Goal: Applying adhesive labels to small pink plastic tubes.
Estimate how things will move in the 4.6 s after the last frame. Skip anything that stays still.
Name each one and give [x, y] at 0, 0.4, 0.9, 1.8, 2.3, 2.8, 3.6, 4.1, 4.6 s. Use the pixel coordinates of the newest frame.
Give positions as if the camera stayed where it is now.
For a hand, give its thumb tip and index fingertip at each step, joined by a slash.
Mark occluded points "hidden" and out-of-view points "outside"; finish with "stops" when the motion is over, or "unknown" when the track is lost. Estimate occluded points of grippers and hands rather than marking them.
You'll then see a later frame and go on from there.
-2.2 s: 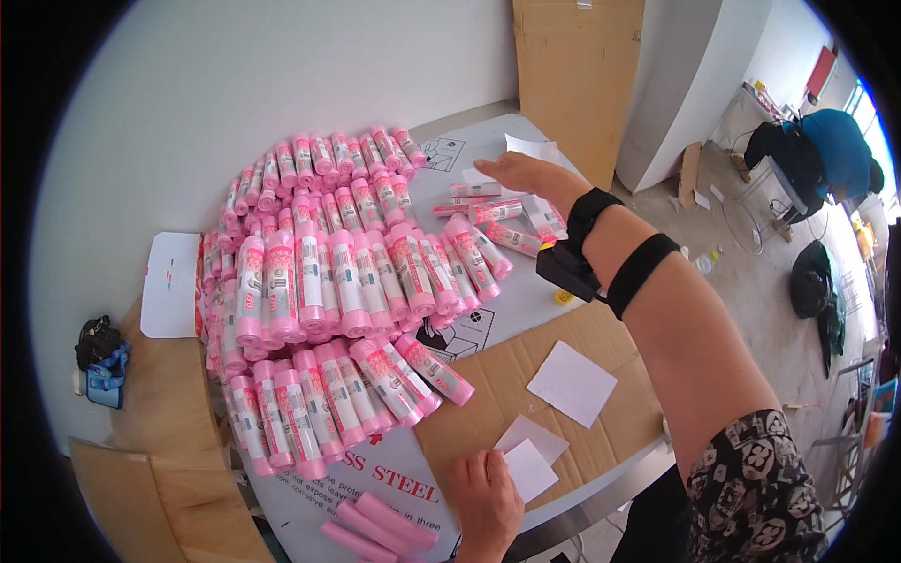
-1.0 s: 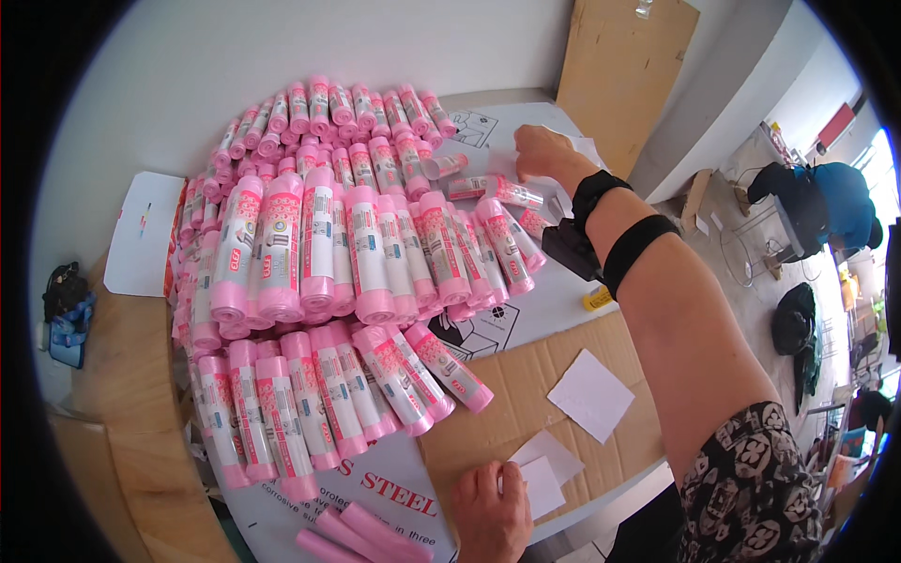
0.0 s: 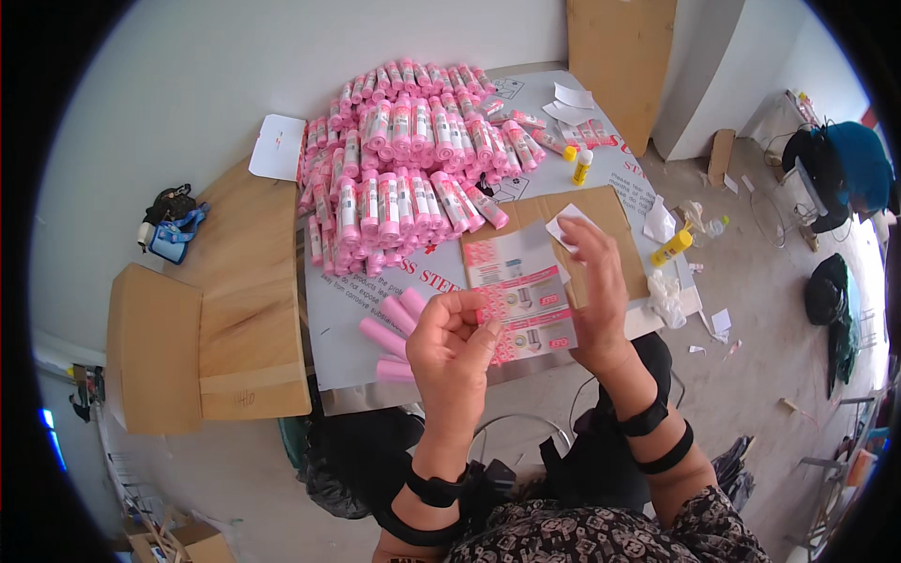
flat pink printed label with white back: [518, 296] [521, 323] [521, 330] [537, 361] [508, 330] [516, 298] [530, 289] stops
left hand: [495, 321]/[482, 299] [499, 349]/[481, 327] [491, 342]/[491, 331] [499, 376]/[513, 365] [482, 315]/[477, 313] [494, 285]/[490, 284] [505, 294]/[505, 275] stops
right hand: [553, 277]/[558, 241] [545, 321]/[535, 323] [549, 330]/[545, 331] [559, 364]/[561, 348] [537, 351]/[532, 349] [535, 318]/[555, 308] [553, 295]/[568, 286] [552, 284]/[554, 294] [557, 285]/[552, 292]

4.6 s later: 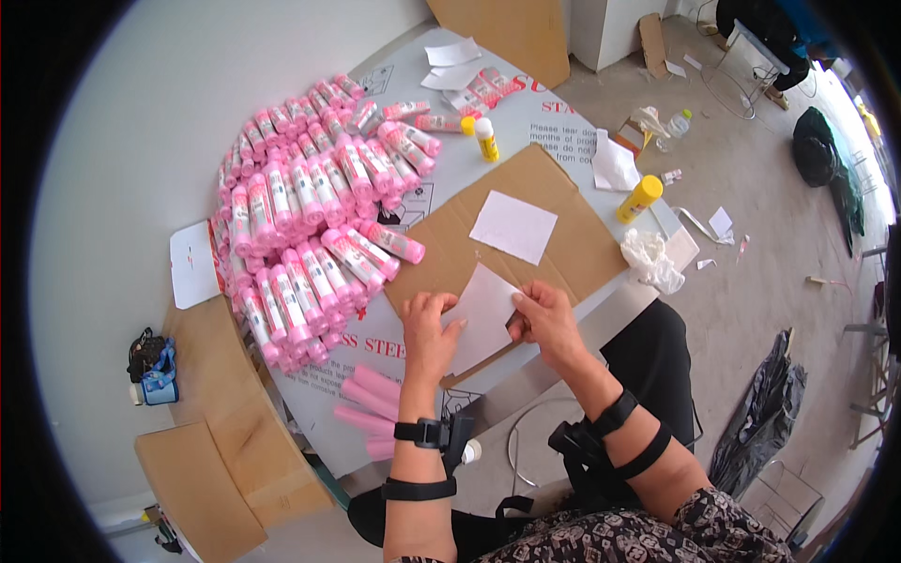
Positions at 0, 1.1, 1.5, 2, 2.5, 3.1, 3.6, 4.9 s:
flat label with pale pinkish-white back: hidden [495, 272] [485, 271] [503, 270] [513, 263] [509, 268] stops
curled pink and white label sleeve: [405, 110] [405, 110] [405, 110] [405, 110] [405, 110] [405, 110] [400, 112] [515, 502]
left hand: [459, 325]/[451, 304] [458, 304]/[457, 298] [449, 306]/[450, 304] [460, 315]/[464, 304] [467, 314]/[471, 303] [437, 287]/[430, 277] [436, 133]/[439, 117] [518, 533]/[488, 527]
right hand: [515, 295]/[513, 305] [512, 307]/[512, 306] [510, 316]/[510, 321] [519, 297]/[520, 303] [538, 280]/[530, 296] [508, 297]/[518, 298] [522, 314]/[538, 277] [543, 523]/[520, 486]

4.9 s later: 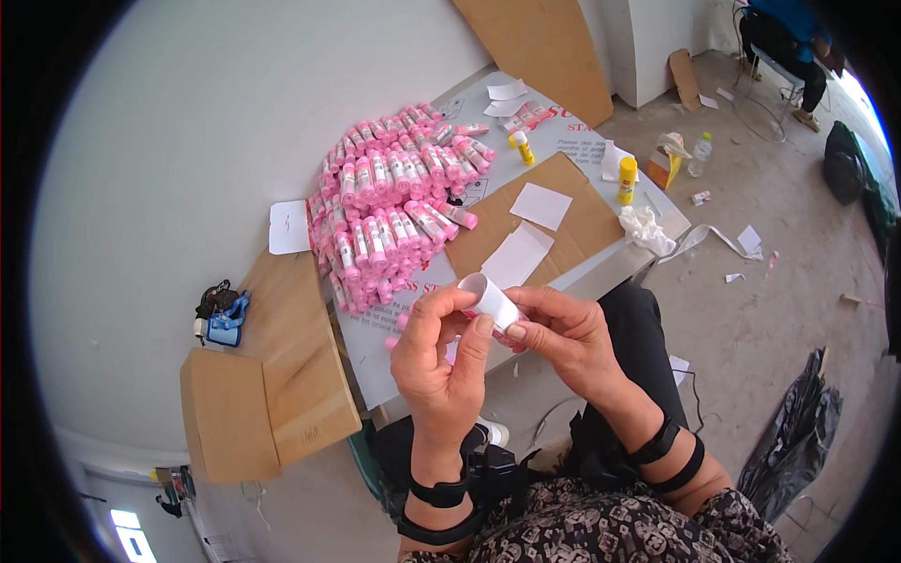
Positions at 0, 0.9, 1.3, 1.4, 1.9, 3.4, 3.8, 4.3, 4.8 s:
curled pink and white label sleeve: [493, 307] [496, 320] [499, 313] [500, 310] [506, 315] [520, 354] [520, 368] [520, 370] [508, 345]
left hand: [489, 322]/[466, 293] [462, 315]/[462, 317] [478, 319]/[477, 309] [487, 324]/[481, 313] [511, 335]/[507, 324] [496, 342]/[497, 339] [496, 342]/[499, 341] [497, 347]/[502, 343] [466, 326]/[473, 318]
right hand: [511, 331]/[498, 297] [522, 332]/[504, 312] [527, 323]/[515, 307] [529, 322]/[518, 305] [522, 326]/[507, 313] [526, 337]/[509, 312] [523, 348]/[518, 330] [526, 351]/[522, 334] [532, 353]/[517, 324]

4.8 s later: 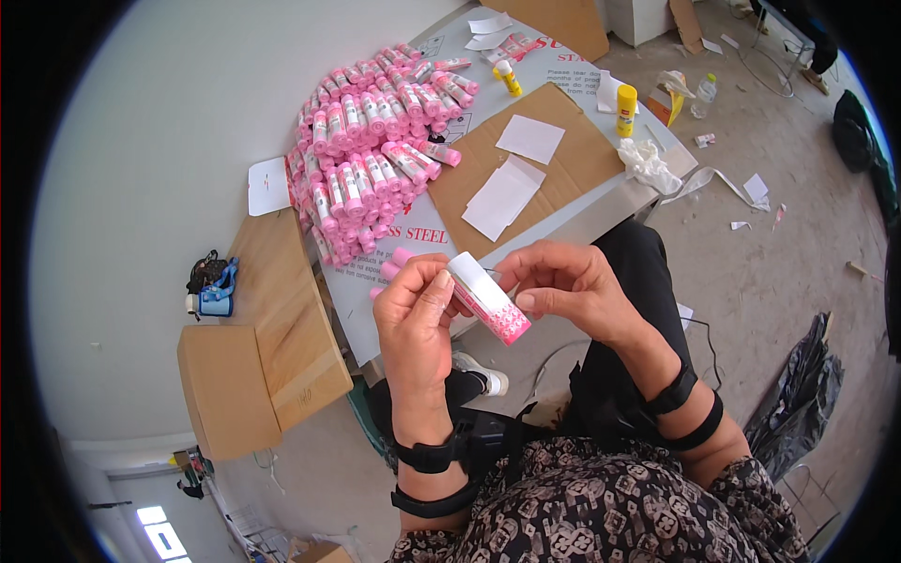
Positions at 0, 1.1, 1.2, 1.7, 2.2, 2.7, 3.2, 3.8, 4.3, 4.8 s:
curled pink and white label sleeve: [489, 297] [493, 276] [493, 277] [496, 277] [505, 293] [507, 294] [501, 294] [499, 276] [528, 302] [508, 307]
left hand: [443, 275]/[451, 265] [505, 306]/[463, 238] [498, 300]/[465, 242] [494, 291]/[474, 244] [502, 291]/[505, 265] [493, 280]/[508, 284] [484, 276]/[503, 296] [511, 310]/[494, 256] [516, 330]/[523, 299] [517, 323]/[506, 305]
right hand: [520, 304]/[502, 270] [524, 304]/[510, 276] [525, 305]/[511, 274] [526, 295]/[517, 274] [517, 297]/[517, 270] [524, 289]/[513, 279] [517, 304]/[508, 276] [525, 292]/[527, 271] [525, 316]/[519, 300] [527, 304]/[518, 293]

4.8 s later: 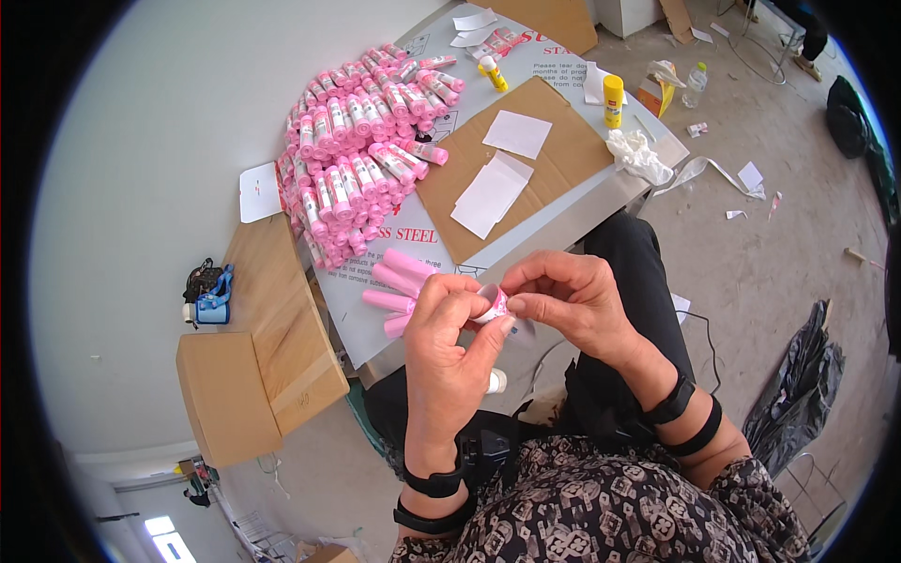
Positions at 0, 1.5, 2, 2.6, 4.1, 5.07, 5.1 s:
curled pink and white label sleeve: [496, 305] [505, 305] [508, 304] [513, 312] [493, 315] [500, 325] [500, 325]
left hand: [505, 322]/[494, 304] [481, 319]/[483, 302] [503, 326]/[495, 306] [498, 321]/[497, 308] [498, 334]/[489, 315] [488, 351]/[480, 314] [487, 350]/[480, 314]
right hand: [515, 301]/[506, 291] [513, 301]/[509, 287] [508, 320]/[509, 290] [505, 326]/[520, 302] [505, 337]/[496, 304] [512, 332]/[497, 300] [513, 331]/[497, 299]

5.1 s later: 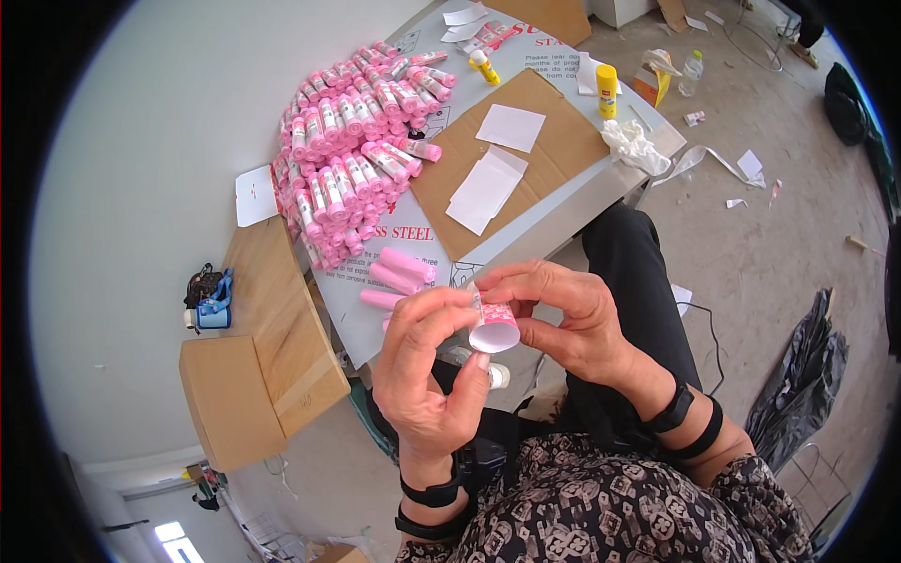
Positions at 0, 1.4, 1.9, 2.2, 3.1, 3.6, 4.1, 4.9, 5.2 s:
curled pink and white label sleeve: [493, 325] [487, 341] [489, 355] [496, 368] [490, 321] [490, 315] [490, 315] [507, 320] [516, 318]
left hand: [480, 351]/[470, 315] [473, 339]/[467, 322] [481, 339]/[476, 313] [487, 345]/[478, 318] [484, 338]/[477, 329] [480, 333]/[486, 320] [482, 338]/[474, 333] [507, 347]/[494, 337] [521, 350]/[506, 335]
right hand: [507, 330]/[488, 298] [516, 329]/[503, 325] [515, 334]/[507, 332] [519, 336]/[510, 334] [510, 334]/[515, 325] [508, 332]/[513, 320] [524, 323]/[511, 314] [510, 346]/[486, 293] [498, 322]/[498, 295]

